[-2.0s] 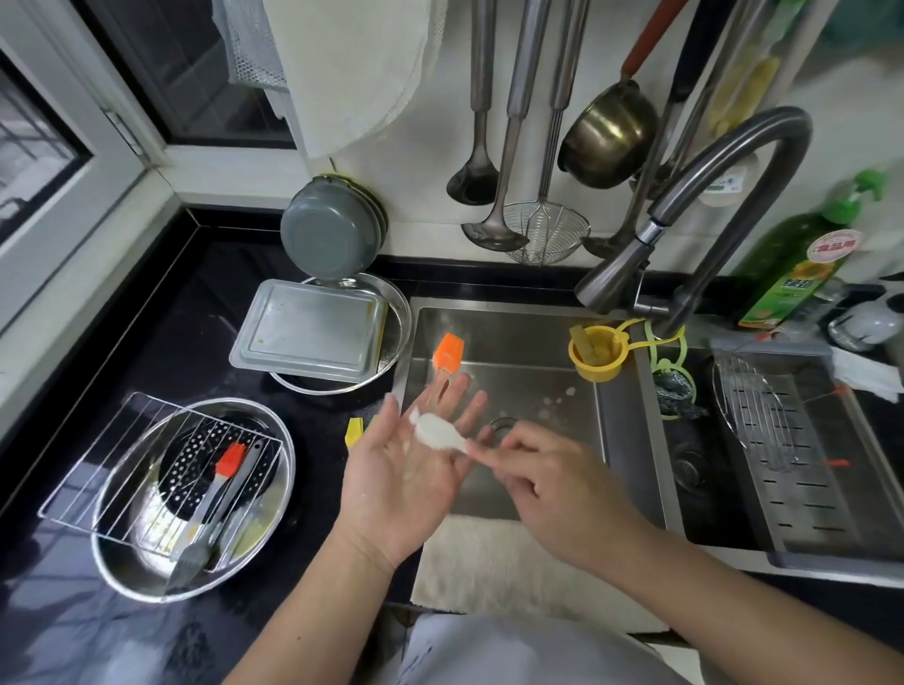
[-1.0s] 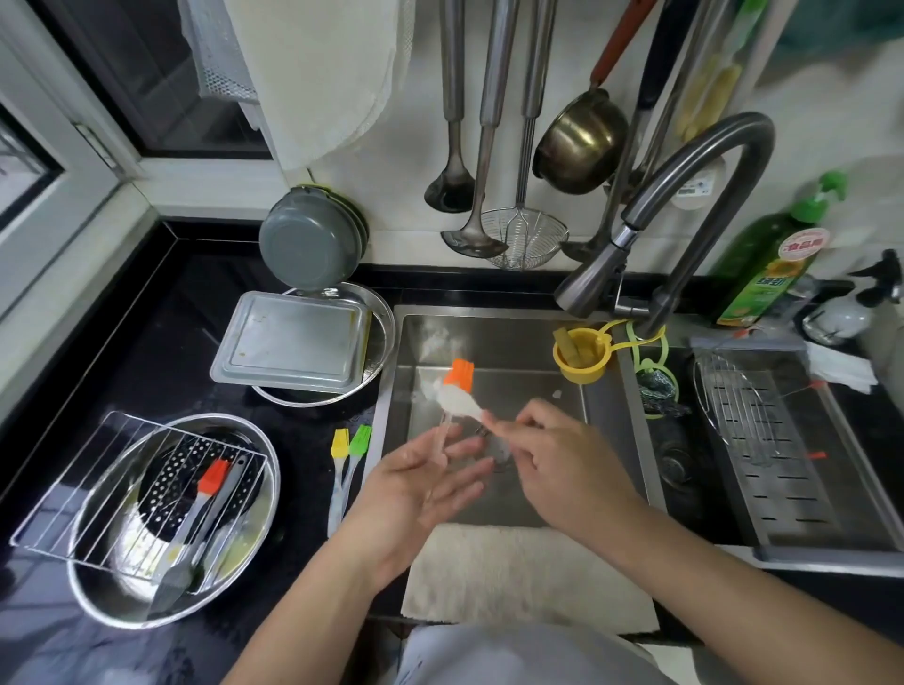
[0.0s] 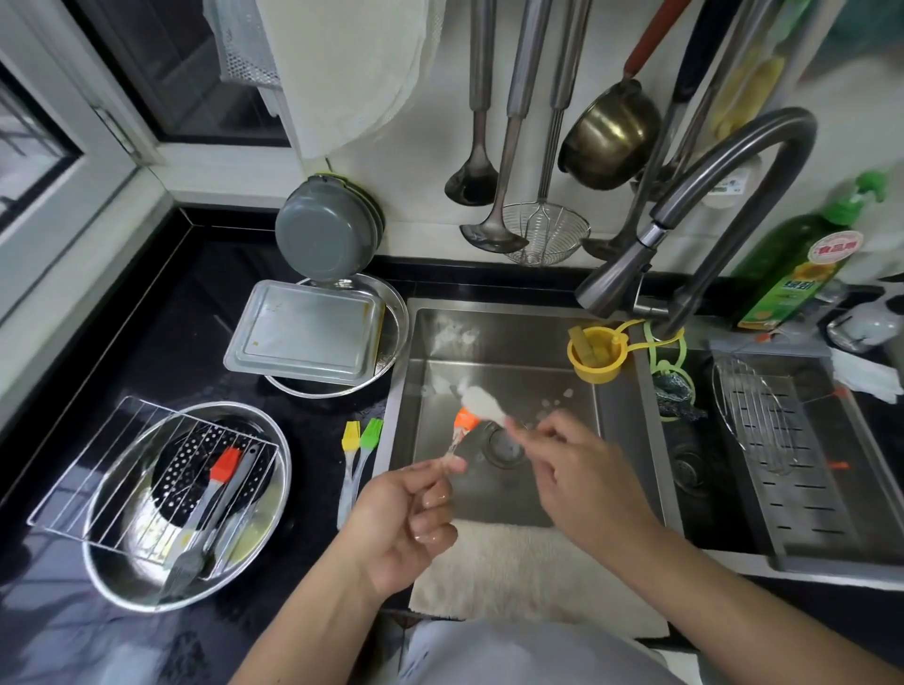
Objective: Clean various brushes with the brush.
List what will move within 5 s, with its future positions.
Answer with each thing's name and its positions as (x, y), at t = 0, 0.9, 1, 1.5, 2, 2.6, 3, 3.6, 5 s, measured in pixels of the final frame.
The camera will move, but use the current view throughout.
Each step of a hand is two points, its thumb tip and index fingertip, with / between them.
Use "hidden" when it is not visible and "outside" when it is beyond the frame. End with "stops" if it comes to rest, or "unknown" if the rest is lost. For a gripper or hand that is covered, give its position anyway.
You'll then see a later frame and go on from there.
white cleaning brush: (494, 414) (496, 426) (505, 421) (492, 431) (413, 453) (440, 456) (400, 465) (387, 467) (517, 426)
orange silicone basting brush: (451, 451) (443, 460) (437, 461) (422, 470) (380, 475) (342, 468) (344, 480) stops
red silicone basting brush: (205, 501) (205, 501) (205, 501) (205, 501) (205, 501) (205, 501) (205, 501) (204, 492) (478, 478)
left hand: (446, 476)/(465, 470) (428, 472)/(428, 488) (421, 475)/(422, 484) (414, 482)/(407, 502) (361, 490)/(347, 520) (340, 488)/(335, 492) (250, 524)/(256, 518) (189, 497)/(189, 509) (504, 494)/(532, 430)
right hand: (531, 456)/(501, 418) (533, 458)/(502, 423) (538, 453)/(509, 417) (526, 455)/(495, 425) (455, 479)/(420, 452) (467, 476)/(445, 453) (429, 483)/(404, 462) (416, 484)/(391, 463) (561, 467)/(523, 427)

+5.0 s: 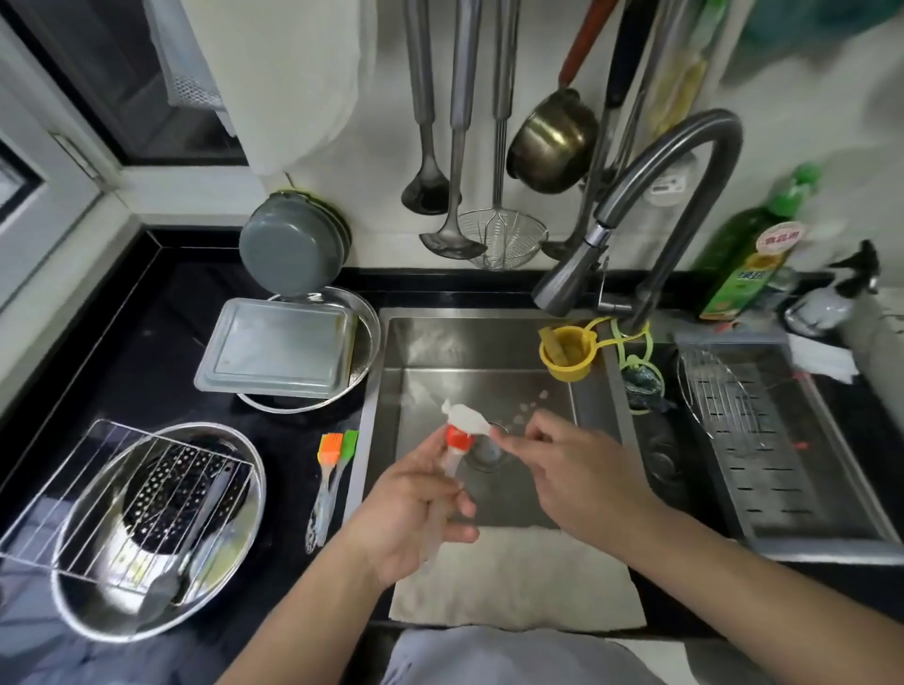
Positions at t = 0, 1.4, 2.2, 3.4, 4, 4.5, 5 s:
white cleaning brush: (480, 427) (467, 452) (456, 459) (459, 457) (492, 389) (479, 420) (503, 391)
red silicone basting brush: (444, 480) (446, 464) (448, 427) (421, 415) (442, 437) (445, 435) (445, 444)
left hand: (469, 494)/(492, 430) (467, 470)/(492, 435) (454, 487)/(473, 415) (415, 411)/(454, 403) (434, 451)/(455, 439) (437, 458)/(459, 447) (434, 466)/(457, 454)
right hand: (525, 464)/(486, 427) (519, 484)/(472, 454) (510, 494)/(463, 466) (510, 470)/(466, 447) (528, 424)/(494, 390) (524, 455)/(488, 419) (539, 417)/(511, 385)

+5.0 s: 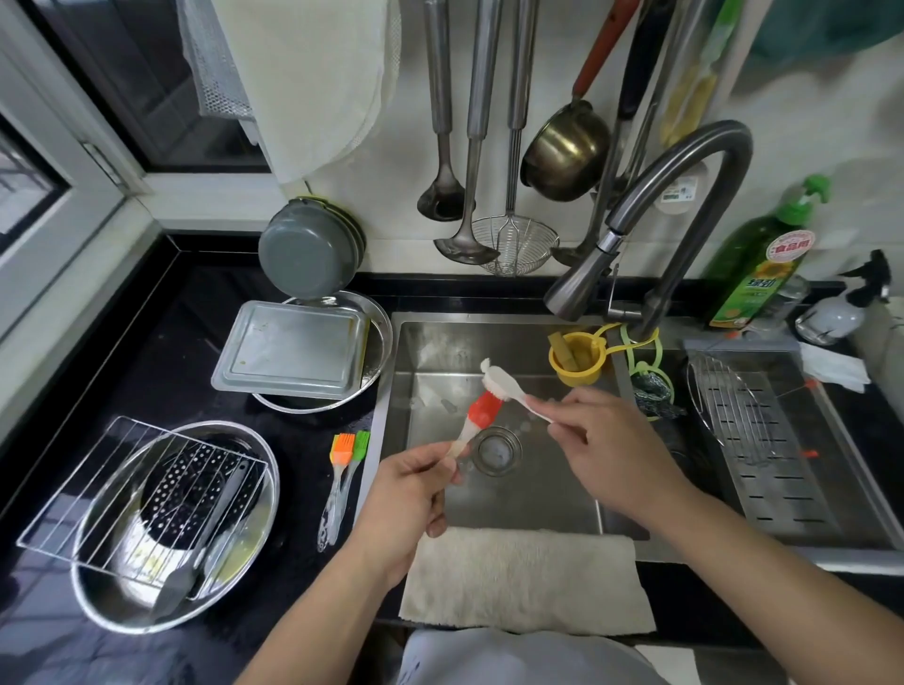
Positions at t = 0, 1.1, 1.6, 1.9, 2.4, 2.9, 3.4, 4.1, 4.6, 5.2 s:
white cleaning brush: (516, 393) (481, 437) (464, 442) (460, 453) (445, 479) (434, 501) (422, 412) (419, 480) (390, 483) (378, 476)
red silicone basting brush: (458, 443) (460, 441) (459, 425) (451, 422) (444, 419) (420, 422) (380, 458) (317, 493) (312, 481) (312, 481)
gray silicone basting brush: (205, 537) (205, 537) (205, 537) (205, 537) (205, 537) (205, 537) (205, 537) (205, 537) (205, 537) (206, 514)
left hand: (447, 466)/(470, 454) (459, 460)/(475, 460) (464, 480)/(490, 449) (455, 494)/(478, 437) (417, 420)/(464, 416) (391, 426)/(443, 422) (366, 488)/(385, 497) (312, 507)/(310, 528) (290, 532)/(290, 538) (186, 550)/(188, 535)
right hand: (550, 419)/(523, 387) (526, 472)/(488, 436) (508, 474)/(466, 443) (511, 483)/(463, 457) (500, 512)/(451, 487) (486, 517)/(441, 499) (466, 442)/(428, 414) (447, 500)/(425, 477) (419, 500)/(396, 479) (408, 494)/(384, 473)

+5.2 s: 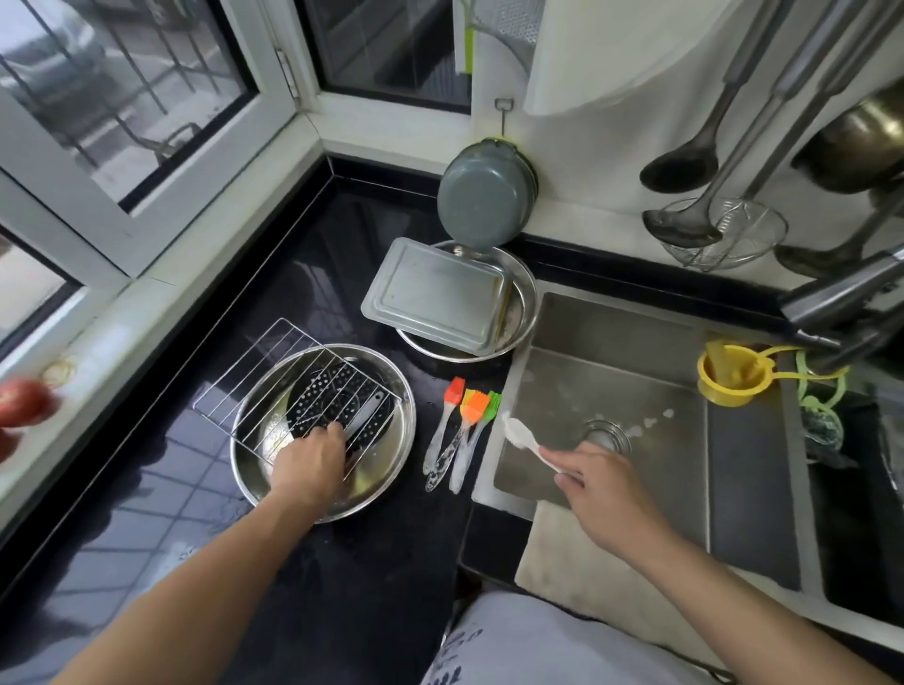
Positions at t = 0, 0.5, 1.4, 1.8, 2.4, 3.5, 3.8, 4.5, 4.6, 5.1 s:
white cleaning brush: (531, 443) (576, 438) (803, 435) (708, 424) (704, 428) (723, 410) (716, 414) (713, 409) (694, 439) (745, 412)
gray silicone basting brush: (346, 431) (382, 425) (635, 465) (638, 500) (639, 490) (628, 494) (625, 491) (633, 491) (624, 481) (604, 477)
left hand: (328, 459)/(331, 446) (376, 440)/(393, 410) (664, 418)/(683, 436) (680, 448)/(710, 453) (684, 460)/(707, 441) (669, 470)/(683, 422) (668, 469)/(690, 434) (677, 463)/(698, 429) (672, 454)/(688, 425) (643, 442)/(649, 445)
right hand: (561, 470)/(537, 443) (605, 471)/(584, 436) (821, 488)/(816, 435) (746, 479)/(716, 423) (743, 477)/(713, 427) (763, 446)/(734, 399) (753, 446)/(725, 403) (748, 452)/(723, 406) (735, 485)/(704, 437) (779, 454)/(758, 409)

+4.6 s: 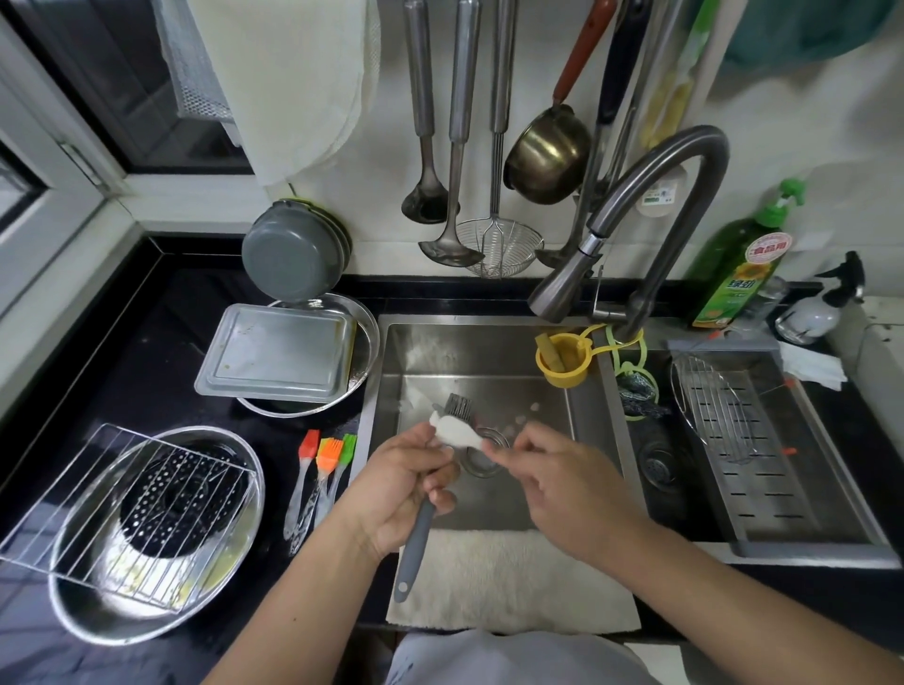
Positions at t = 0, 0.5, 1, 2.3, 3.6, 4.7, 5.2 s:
white cleaning brush: (472, 439) (513, 402) (500, 410) (474, 437) (483, 432) (457, 464) (463, 451)
gray silicone basting brush: (429, 494) (421, 494) (424, 493) (433, 506) (435, 507) (429, 486) (429, 460)
left hand: (458, 458)/(474, 426) (445, 451)/(452, 452) (443, 443)/(455, 446) (462, 454)/(474, 427) (463, 466)/(475, 443) (455, 478)/(470, 421) (401, 404)/(469, 411)
right hand: (513, 469)/(476, 436) (545, 430)/(520, 397) (533, 444)/(509, 406) (513, 470)/(478, 437) (521, 459)/(490, 427) (499, 494)/(457, 466) (506, 468)/(468, 440)

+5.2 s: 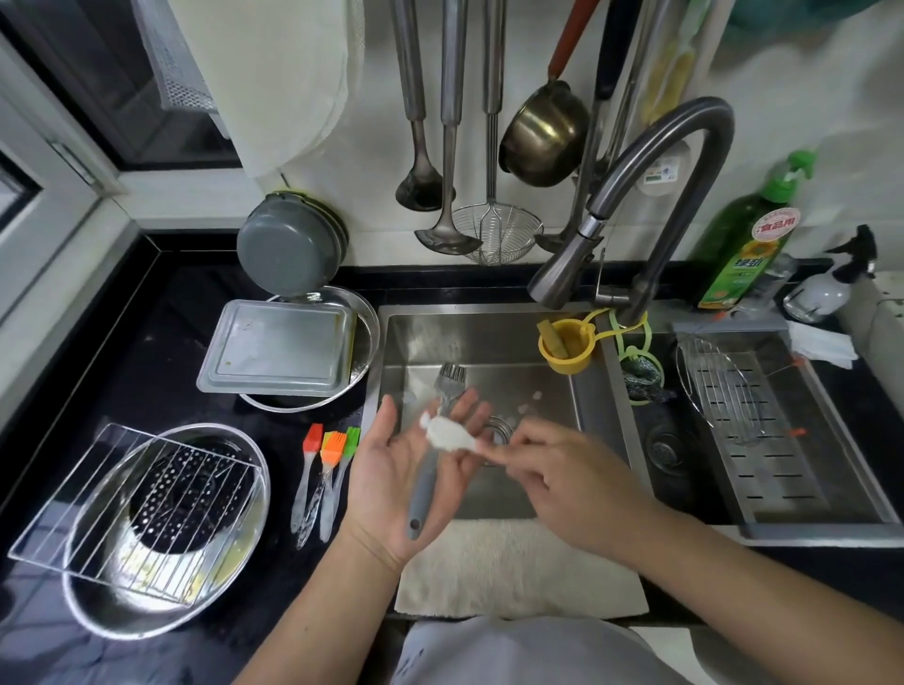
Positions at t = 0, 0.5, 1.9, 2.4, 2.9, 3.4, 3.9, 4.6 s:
white cleaning brush: (465, 442) (440, 503) (461, 461) (469, 463) (474, 445) (494, 395) (509, 372) (524, 362)
gray silicone basting brush: (431, 452) (433, 429) (436, 389) (427, 397) (450, 374) (445, 381) (476, 405) (477, 409)
left hand: (401, 397)/(470, 402) (399, 389)/(460, 395) (446, 402)/(465, 376) (432, 403)/(458, 389) (451, 408)/(474, 385) (451, 422)/(468, 400) (470, 456)/(492, 427) (462, 462)/(489, 439)
right hand: (508, 459)/(470, 431) (493, 520)/(445, 506) (518, 481)/(469, 461) (523, 479)/(475, 458) (531, 469)/(483, 443) (540, 427)/(505, 392) (553, 401)/(517, 367) (561, 398)/(529, 363)

